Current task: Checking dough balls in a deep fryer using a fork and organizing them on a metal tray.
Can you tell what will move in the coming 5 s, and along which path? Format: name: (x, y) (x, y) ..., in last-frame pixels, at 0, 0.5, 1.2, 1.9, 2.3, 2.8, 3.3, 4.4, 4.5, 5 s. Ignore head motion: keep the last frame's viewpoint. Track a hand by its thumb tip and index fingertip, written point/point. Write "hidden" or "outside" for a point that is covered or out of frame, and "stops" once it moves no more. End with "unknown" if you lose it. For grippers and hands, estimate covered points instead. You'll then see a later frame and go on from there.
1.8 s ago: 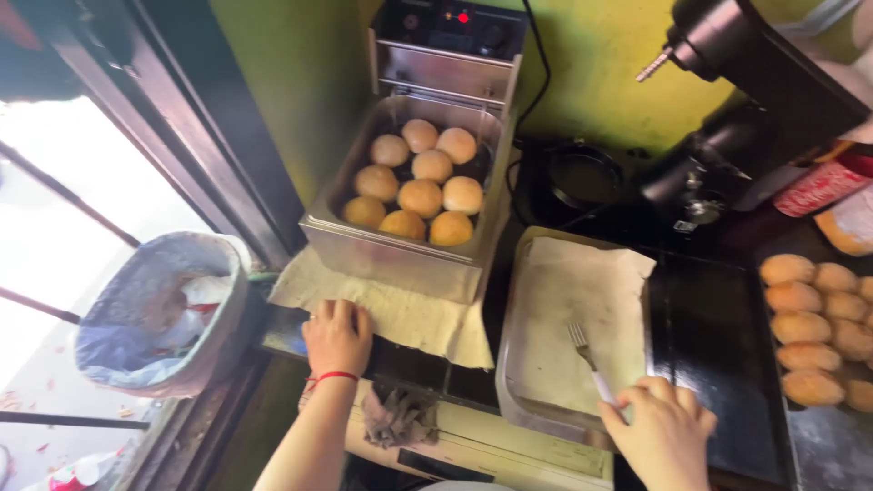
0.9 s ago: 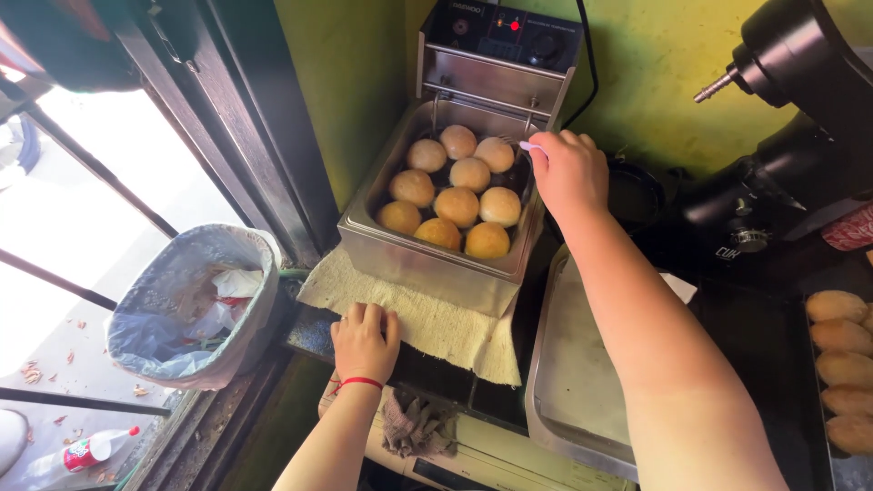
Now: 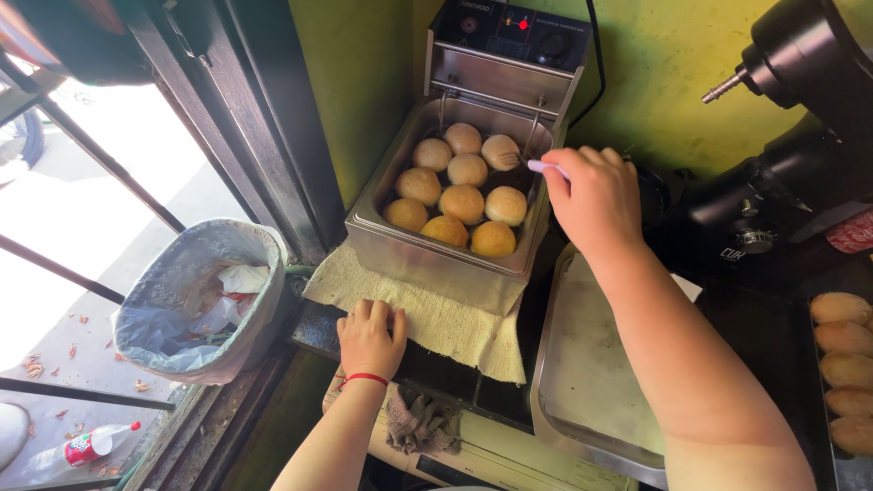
fork with lilac handle: (533, 165) (539, 196) (519, 207) (567, 217) (664, 352) (657, 433) stops
flat metal tray of sugared dough balls: (851, 423) (851, 423) (851, 423) (851, 423) (851, 423) (851, 423) (851, 423) (851, 423) (851, 423) outside
left hand: (400, 313)/(387, 323) (401, 313)/(387, 323) (400, 314)/(386, 325) (402, 313)/(388, 324) (399, 313)/(389, 319) (398, 314)/(389, 317) (389, 355)/(384, 336) outside outside outside
right hand: (548, 173)/(547, 163) (552, 203)/(553, 195) (535, 214)/(531, 208) (593, 240)/(590, 225) (717, 391)/(713, 376) (691, 485)/(698, 465) outside outside outside outside

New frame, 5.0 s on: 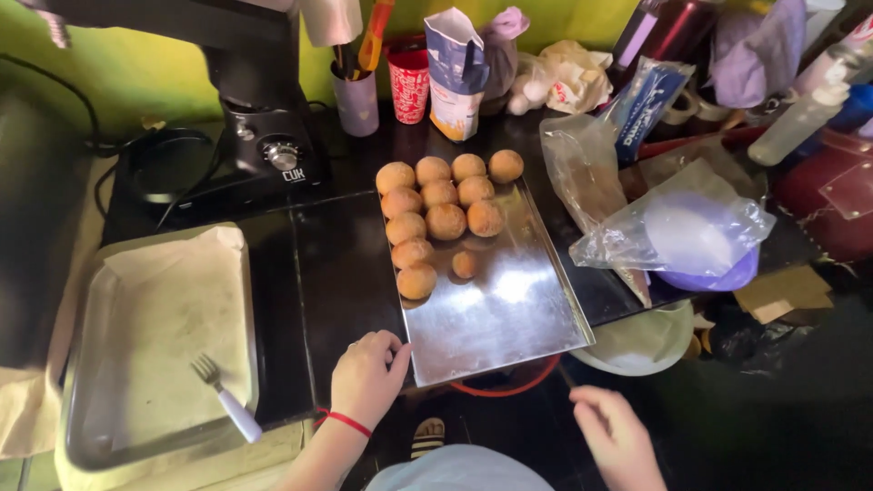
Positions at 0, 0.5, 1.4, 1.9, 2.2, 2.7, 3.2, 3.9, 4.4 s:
flat metal tray of sugared dough balls: (480, 270) (472, 276) (396, 300) (374, 324) (379, 314) (393, 303) stops
small sugared dough ball: (464, 265) (459, 265) (394, 281) (373, 306) stops
left hand: (407, 348)/(397, 362) (400, 342)/(393, 357) (315, 373)/(310, 394) (295, 402)/(289, 428) (310, 413)/(292, 410) (389, 377)/(390, 381) (389, 416)/(403, 422) (379, 429)/(393, 434) unknown
right hand: (581, 409)/(574, 395) (582, 348)/(583, 325) (524, 338)/(514, 332) (479, 278)/(497, 226) (489, 301)/(504, 250) (500, 218)/(542, 192) (489, 146)/(515, 133) (471, 123)/(468, 127) (440, 123)/(437, 130)

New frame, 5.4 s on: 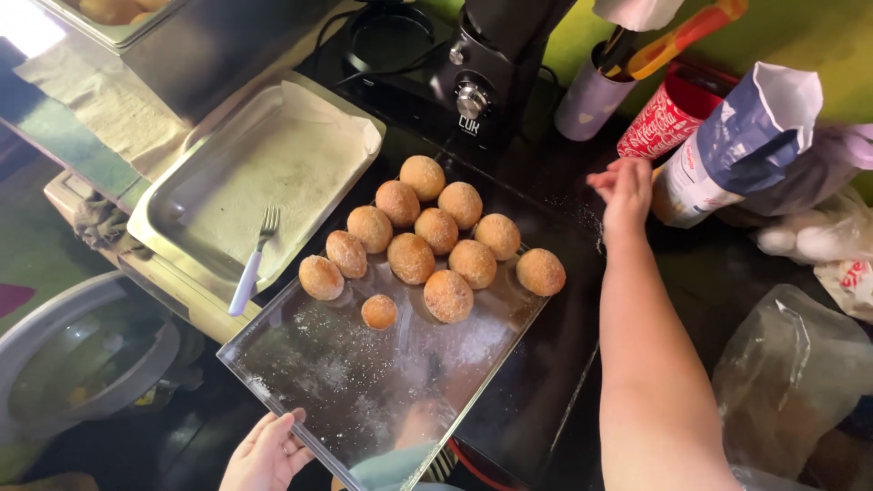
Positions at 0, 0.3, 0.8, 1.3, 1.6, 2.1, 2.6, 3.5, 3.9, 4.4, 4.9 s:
flat metal tray of sugared dough balls: (397, 325) (401, 323) (396, 324) (390, 321) (394, 322) (402, 316) (400, 317) (412, 293) (410, 288) (410, 291) (415, 298)
left hand: (290, 414)/(299, 414) (289, 414)/(297, 418) (284, 414)/(290, 418) (288, 405)/(291, 409) (295, 402)/(300, 404) (313, 399)/(318, 400) (313, 402)/(325, 391) (324, 381)/(324, 379) (328, 374)/(321, 382) (331, 383)/(312, 397) (355, 449)/(370, 425)
right hand: (630, 164)/(617, 168) (614, 143)/(600, 153) (558, 142)/(549, 158) (593, 188)/(576, 202) (612, 233)/(593, 246) (583, 317)/(561, 326) (652, 272)/(634, 270) (645, 190)/(634, 196) (621, 241)/(608, 250) (540, 370)/(528, 380) (644, 386)/(630, 378)

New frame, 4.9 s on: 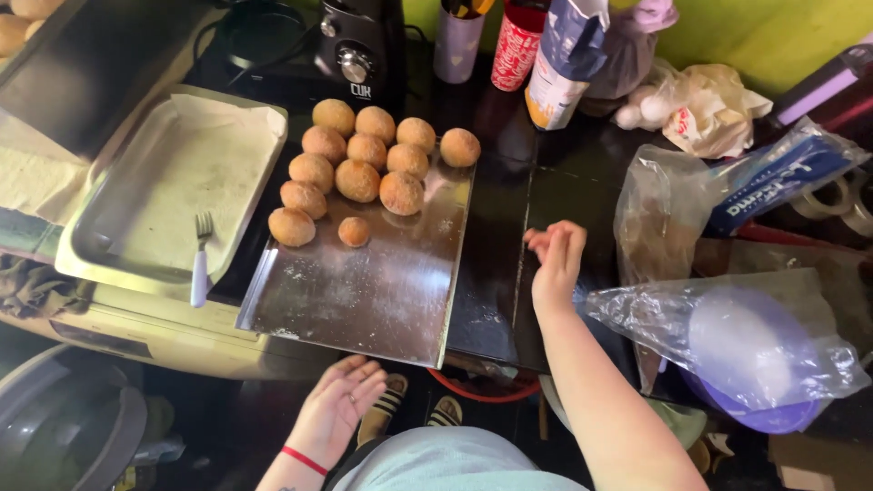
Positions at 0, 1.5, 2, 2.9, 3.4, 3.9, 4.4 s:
left hand: (355, 380)/(362, 359) (480, 375)/(492, 374) (369, 263)/(409, 256) (261, 223)/(329, 221) (244, 219)/(323, 212) (247, 236)/(313, 227) (275, 247)/(329, 236)
right hand: (561, 234)/(551, 236) (509, 306)/(489, 318) (414, 250)/(399, 248) (311, 279)/(301, 225) (314, 246)/(314, 207) (291, 293)/(288, 270) (301, 243)/(308, 245)

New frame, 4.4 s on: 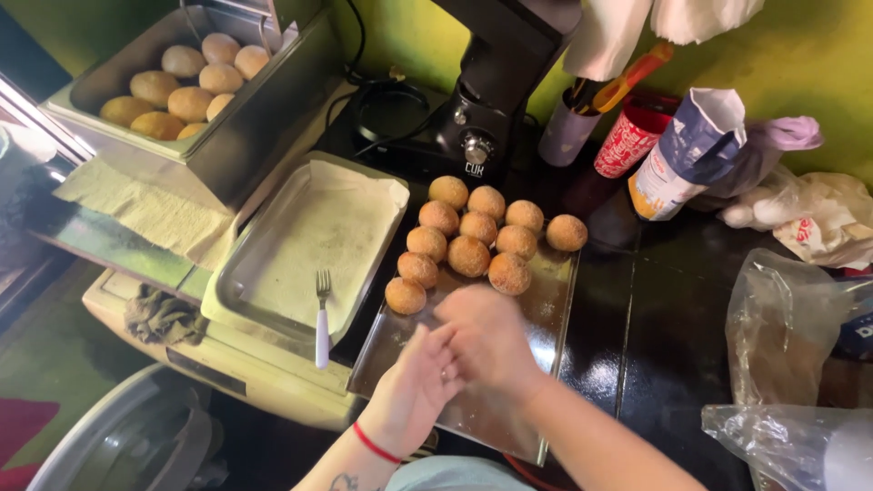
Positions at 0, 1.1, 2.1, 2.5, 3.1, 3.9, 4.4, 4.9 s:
orange and black scissors: hidden hidden (649, 164) (545, 277) (500, 278) (489, 279) (498, 290) (502, 288)
small sugared dough ball: (462, 303) (462, 303) (462, 303) (462, 303) (462, 303) (457, 312) (452, 322) (462, 316)
left hand: (424, 329)/(464, 318) (408, 391)/(408, 380) (409, 373)/(406, 364) (424, 324)/(430, 317) (428, 336)/(421, 328) (426, 343)/(418, 340) (432, 341)/(425, 333) (460, 317)/(456, 304)
right hand: (451, 329)/(456, 331) (581, 84)/(591, 73) (668, 160)/(689, 155) (574, 268)/(561, 249) (509, 274)/(503, 224) (494, 254)/(489, 244) (511, 260)/(501, 256) (522, 273)/(511, 248)

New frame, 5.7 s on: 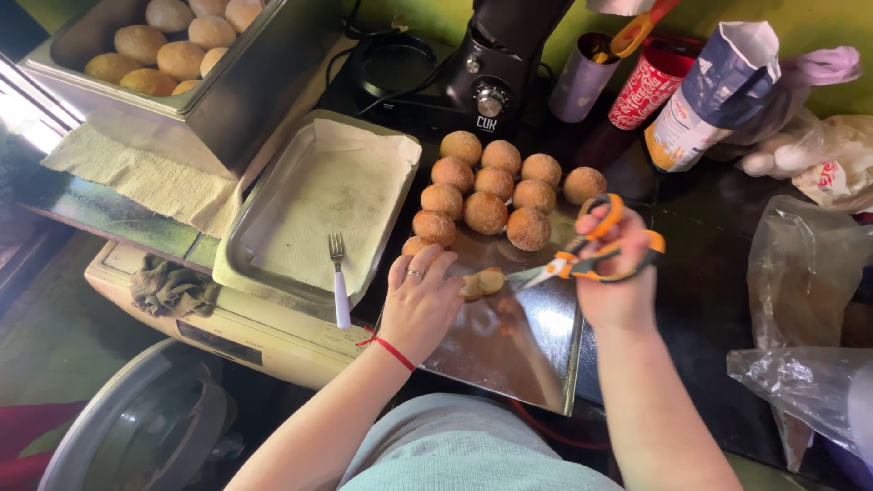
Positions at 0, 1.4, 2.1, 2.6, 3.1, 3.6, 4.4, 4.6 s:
orange and black scissors: (573, 259) (636, 334) stops
piping bag with brown filling: hidden outside outside outside outside outside (750, 219) (809, 220)
left hand: (461, 289)/(459, 283) (503, 299)/(506, 295) (597, 387)/(602, 376) (602, 392)/(607, 383) (615, 392)/(620, 386) (633, 374)/(639, 355) (701, 348)/(666, 274) (692, 356)/(666, 283)
right hand: (649, 235)/(606, 216) (736, 385)/(719, 351) outside outside outside outside (712, 331)/(761, 267) (683, 337)/(659, 264)

